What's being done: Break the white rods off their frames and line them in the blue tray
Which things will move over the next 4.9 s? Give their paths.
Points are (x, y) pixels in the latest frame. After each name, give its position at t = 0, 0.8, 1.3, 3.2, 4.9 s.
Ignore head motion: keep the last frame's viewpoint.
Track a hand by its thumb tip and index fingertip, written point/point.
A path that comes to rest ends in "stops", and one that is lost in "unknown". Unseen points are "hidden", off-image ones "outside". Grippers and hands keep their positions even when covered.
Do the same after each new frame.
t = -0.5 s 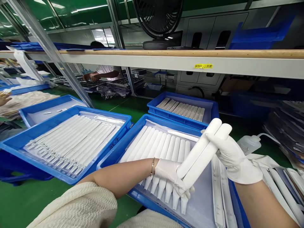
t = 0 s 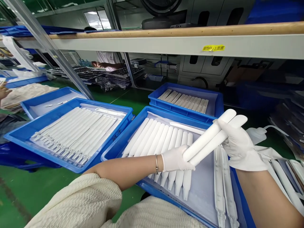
pair of white plastic rods: (210, 141) (203, 146) (205, 146) (204, 135) (210, 142)
left hand: (196, 173)/(191, 153) (193, 162)/(194, 160) (198, 171)/(193, 169) unknown
right hand: (218, 122)/(217, 121) (217, 121)/(223, 132) (217, 121)/(211, 126) (198, 129)/(199, 133) (255, 114)/(227, 125)

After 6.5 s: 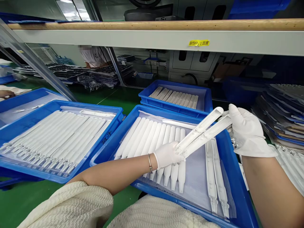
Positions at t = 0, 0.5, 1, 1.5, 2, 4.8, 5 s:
pair of white plastic rods: (202, 135) (202, 138) (202, 160) (198, 166) (198, 168) (198, 171) (198, 171)
pair of white plastic rods: (179, 161) (179, 161) (179, 161) (179, 161) (179, 161) (194, 145) (188, 140)
left hand: (185, 160)/(183, 152) (186, 162)/(184, 155) (189, 160)/(189, 155) (188, 165)/(188, 160) (185, 193)/(192, 183) (179, 188)/(192, 182) (179, 181)/(199, 164)

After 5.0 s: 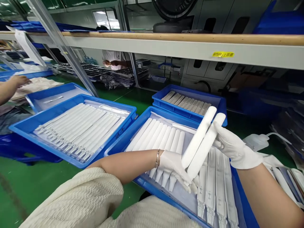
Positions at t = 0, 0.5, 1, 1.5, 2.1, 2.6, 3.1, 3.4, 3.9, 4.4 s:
pair of white plastic rods: (201, 147) (209, 141) (210, 140) (210, 141) (203, 135) (208, 144) (203, 135) (210, 147) (213, 139) (205, 134)
left hand: (188, 188)/(209, 174) (200, 174)/(198, 160) (200, 168)/(200, 160) (198, 176)/(196, 169) (194, 157)/(188, 150) (202, 179)/(204, 151) (199, 157)/(190, 161) (198, 170)/(192, 161) (185, 144)/(188, 137) (178, 134)/(183, 130)
right hand: (217, 121)/(213, 134) (212, 127)/(212, 129) (218, 125)/(218, 131) (213, 131)/(209, 130) (211, 129)/(207, 127) (209, 130)/(209, 136) (185, 144)/(189, 149) (237, 119)/(229, 129) (263, 121)/(239, 130) (248, 130)/(231, 129)

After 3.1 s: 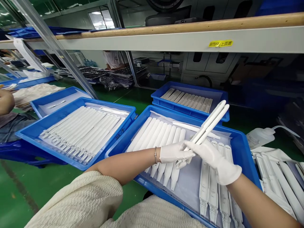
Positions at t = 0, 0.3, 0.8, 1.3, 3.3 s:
pair of white plastic rods: (203, 132) (211, 144) (215, 136) (206, 131) (192, 166)
left hand: (199, 155)/(191, 159) (199, 168)/(193, 159) (186, 142)/(188, 134) (179, 132)/(183, 127) (189, 173)/(189, 169)
right hand: (184, 142)/(189, 147) (239, 113)/(231, 124) (267, 114)/(241, 125) (251, 124)/(232, 125) unknown

